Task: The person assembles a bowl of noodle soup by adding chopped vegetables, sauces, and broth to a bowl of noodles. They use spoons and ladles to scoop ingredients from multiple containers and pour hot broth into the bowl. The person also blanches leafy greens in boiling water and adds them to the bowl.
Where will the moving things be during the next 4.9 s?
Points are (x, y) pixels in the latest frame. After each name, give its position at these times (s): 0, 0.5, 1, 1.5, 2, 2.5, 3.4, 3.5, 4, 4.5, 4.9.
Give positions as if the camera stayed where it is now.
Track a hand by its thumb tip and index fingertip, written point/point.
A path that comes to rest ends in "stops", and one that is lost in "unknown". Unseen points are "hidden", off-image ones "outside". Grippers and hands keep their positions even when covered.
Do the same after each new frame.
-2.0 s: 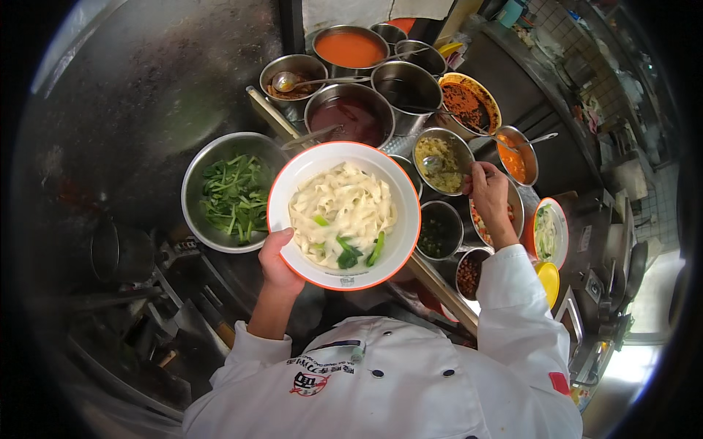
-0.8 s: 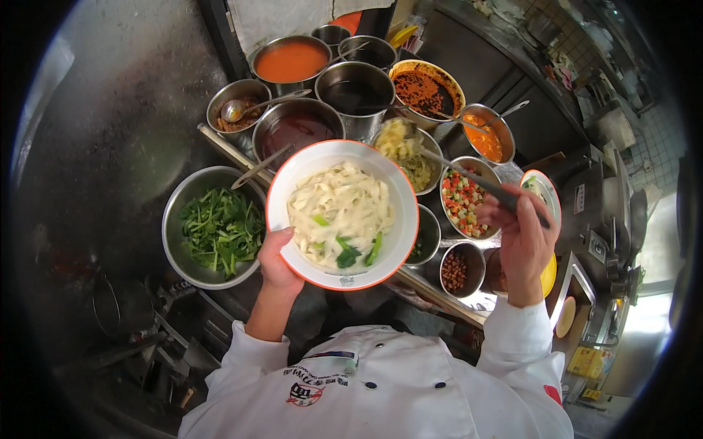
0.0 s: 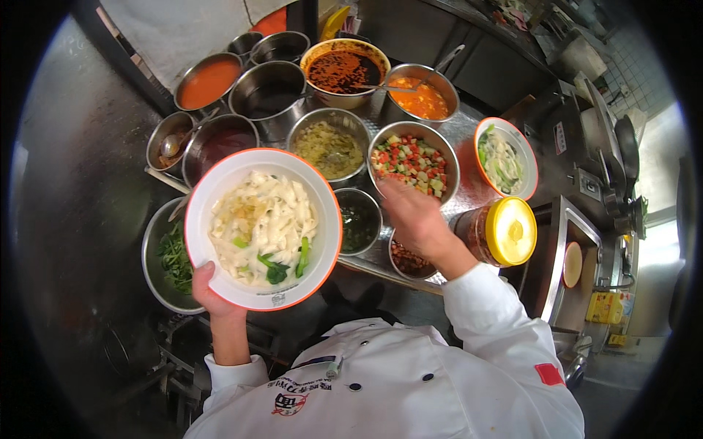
white orange-rimmed bowl of noodles: (264, 229) (293, 220) (309, 202) (320, 203) (317, 209) (298, 216) (274, 250) (271, 254) (260, 271) (270, 277) (266, 282)
long steel serving spoon: (368, 176) (431, 208) (439, 201) (434, 213) (430, 199) (438, 196) (383, 254) (380, 246) (393, 227) (338, 290) (376, 247)
left hand: (206, 265)/(222, 223) (230, 246)/(251, 210) (252, 220)/(271, 191) (264, 214)/(285, 187) (258, 225)/(282, 193) (236, 234)/(260, 201) unknown
right hand: (389, 201)/(382, 182) (446, 232)/(445, 221) (473, 205)/(462, 202) (517, 248)/(492, 235) (450, 218)/(446, 211) (476, 204)/(463, 200) (395, 271)/(390, 260) (399, 255)/(394, 249) (452, 231)/(434, 226) (391, 336)/(376, 330) (400, 266)/(394, 255)

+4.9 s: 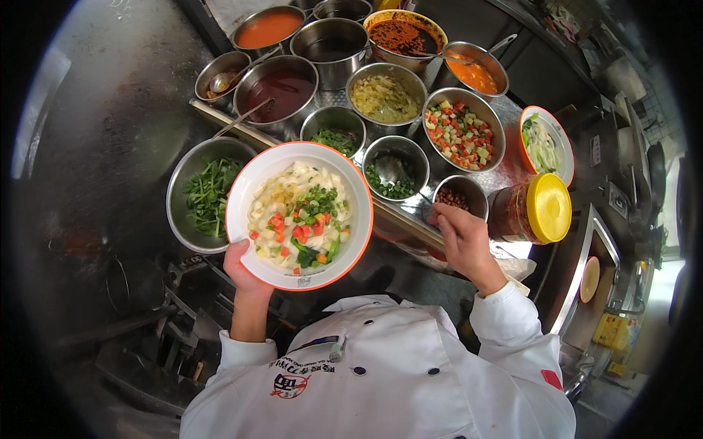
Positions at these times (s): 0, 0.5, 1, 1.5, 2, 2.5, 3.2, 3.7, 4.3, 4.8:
white orange-rimmed bowl of noodles: (300, 216) (301, 225) (274, 217) (268, 213) (268, 210) (286, 195) (341, 190) (343, 195) (345, 200) (363, 202)
long steel serving spoon: (421, 195) (411, 205) (356, 152) (360, 151) (382, 137) (361, 150) (409, 229) (475, 250) (496, 239) (453, 223)
left hand: (242, 241)/(263, 205) (249, 250)/(270, 214) (221, 238)/(244, 209) (217, 234)/(240, 205) (218, 236)/(237, 202) (231, 218)/(253, 184) (265, 204)/(296, 165) unknown
right hand: (441, 218)/(437, 207) (482, 239)/(468, 220) (380, 173)/(372, 163) (382, 151)/(374, 154) (414, 131)/(402, 133) (443, 180)/(419, 167) (442, 297)/(442, 282) (485, 278)/(484, 265) (533, 263)/(520, 253) (469, 307)/(475, 301)

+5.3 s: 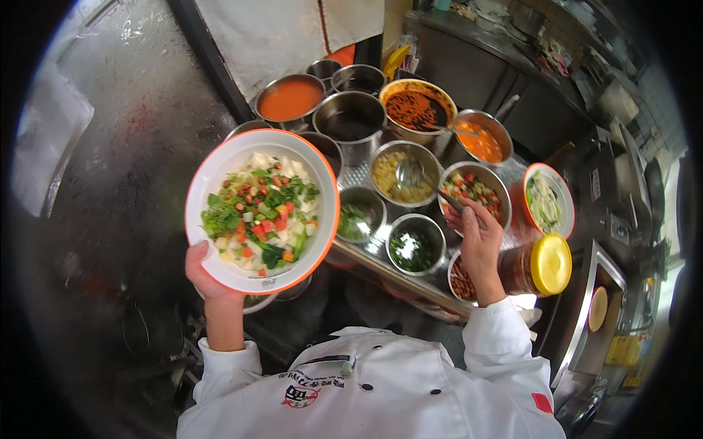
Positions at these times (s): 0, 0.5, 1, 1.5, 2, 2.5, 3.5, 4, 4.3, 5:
white orange-rimmed bowl of noodles: (263, 212) (233, 156) (235, 160) (233, 167) (234, 169) (234, 171) (234, 172) (237, 167) (238, 164) (237, 159)
long steel serving spoon: (442, 195) (452, 208) (462, 222) stops
steel ladle with light handle: hidden (336, 91) (302, 99) (322, 103) (326, 105) (308, 100) (325, 102) (323, 92) (325, 87) (321, 83)
left hand: (201, 243)/(220, 208) (192, 178)/(209, 160) (195, 180)/(215, 165) (189, 188)/(208, 169) unknown
right hand: (464, 209)/(458, 199) (356, 79)/(357, 86) (318, 107)/(312, 101) (327, 86)/(327, 97) (354, 81)/(347, 91) (320, 108)/(313, 100) (341, 82)/(336, 92) (348, 73)/(343, 82) (351, 66)/(345, 74) (350, 60)/(346, 68)

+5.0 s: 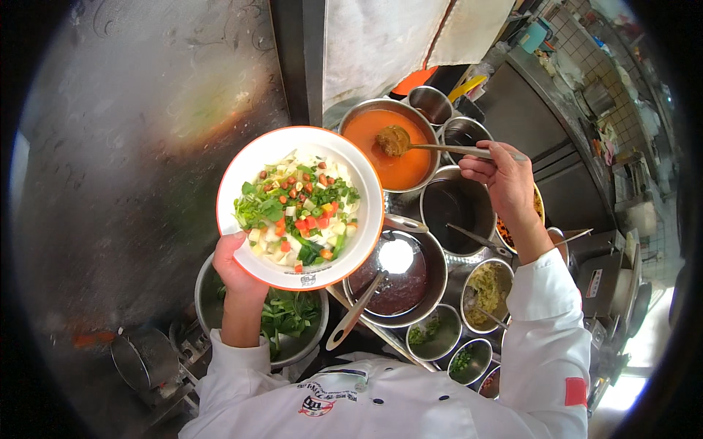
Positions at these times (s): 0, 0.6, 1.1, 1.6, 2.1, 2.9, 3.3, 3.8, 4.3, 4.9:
white orange-rimmed bowl of noodles: (300, 209) (311, 206) (314, 206) (305, 205) (304, 206) (314, 202) (309, 205) (303, 225) (421, 278) (449, 268)
steel ladle with light handle: (445, 148) (387, 181) (394, 171) (459, 141) (435, 159) (425, 180) (454, 146) (447, 172) (447, 172) hidden
left hand: (236, 235)/(258, 198) (253, 227)/(274, 194) (255, 228)/(278, 197) (243, 234)/(265, 202) (242, 235)/(259, 199) (252, 228)/(274, 192) (237, 228)/(267, 201) (228, 255)/(258, 215) (361, 335)/(368, 260) (400, 301)/(400, 243)
right hand: (494, 142)/(479, 143) (473, 183)/(443, 173) (482, 180)/(453, 169) (529, 154)/(505, 149) (464, 169)/(454, 161) (521, 200)/(489, 191) (522, 155)/(504, 152) (554, 194)/(564, 193) (546, 269)/(550, 252) (545, 254)/(543, 242)

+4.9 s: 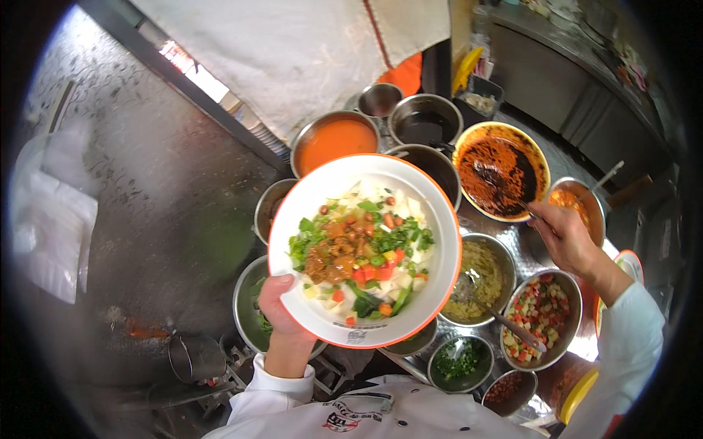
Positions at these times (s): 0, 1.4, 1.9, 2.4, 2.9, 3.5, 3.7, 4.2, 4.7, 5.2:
white orange-rimmed bowl of noodles: (365, 251) (373, 235) (371, 235) (376, 231) (395, 220) (401, 217) (403, 215) (385, 217) (266, 217) (284, 215)
chili-stained ladle: (527, 209) (532, 176) (529, 173) (529, 163) (536, 161) (514, 231) (503, 221) (568, 169) (532, 221) (532, 221)
steel ladle with dark handle: (441, 220) (441, 220) (441, 220) (441, 220) (441, 220) (441, 220) (441, 220) (441, 220) (441, 220) (435, 198)
left hand: (286, 274)/(313, 232) (299, 259)/(328, 223) (299, 259)/(327, 224) (306, 253)/(330, 216) (326, 240)/(347, 204) (336, 235)/(359, 198) (336, 237)/(357, 199) (310, 244)/(329, 201) (213, 249)/(235, 217) (234, 241)/(253, 214)
right hand: (539, 225)/(534, 210) (554, 200)/(549, 186) (544, 182)/(538, 174) (560, 166)/(548, 165) (582, 159)/(568, 160) (587, 287)/(571, 265) (588, 269)/(568, 249) (633, 187)/(613, 184) (577, 198)/(584, 186) (444, 189)/(441, 191)

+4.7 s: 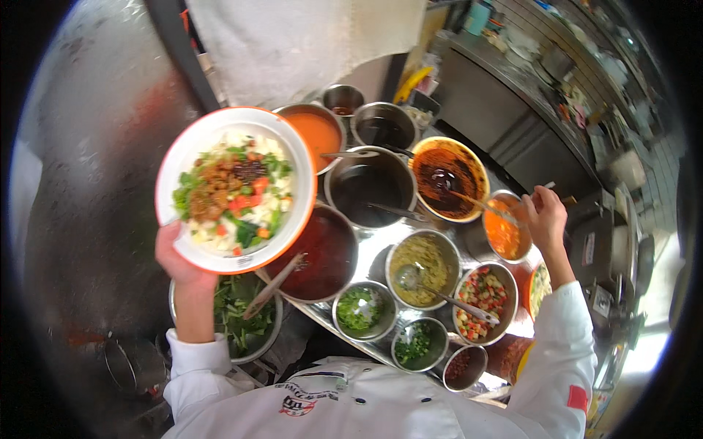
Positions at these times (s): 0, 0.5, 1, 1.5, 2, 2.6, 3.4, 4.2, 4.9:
white orange-rimmed bowl of noodles: (236, 190) (244, 191) (246, 188) (254, 189) (271, 183) (228, 190) (352, 233) (542, 269) (545, 287)
white orange-rimmed bowl of noodles and greens: (538, 289) (538, 289) (538, 289) (538, 289) (538, 289) (538, 289) (538, 289) (580, 337) (608, 337)
steel ladle with dark handle: (395, 211) (399, 191) (411, 189) (428, 177) (388, 163) (416, 193) hidden hidden hidden
left hand: (175, 220)/(199, 188) (193, 215)/(213, 189) (193, 210)/(213, 187) (205, 210)/(225, 186) (222, 197)/(246, 173) (176, 212)/(199, 187) (235, 245)/(263, 213) (519, 267)/(515, 249) (528, 274)/(521, 268)
right hand: (517, 201)/(523, 192) (407, 182)/(401, 184) (453, 182)/(439, 184) (486, 170)/(465, 170) (470, 199)/(441, 173) (455, 188)/(442, 188) (584, 287)/(579, 297) (559, 358)/(560, 345) (587, 356)/(590, 342)

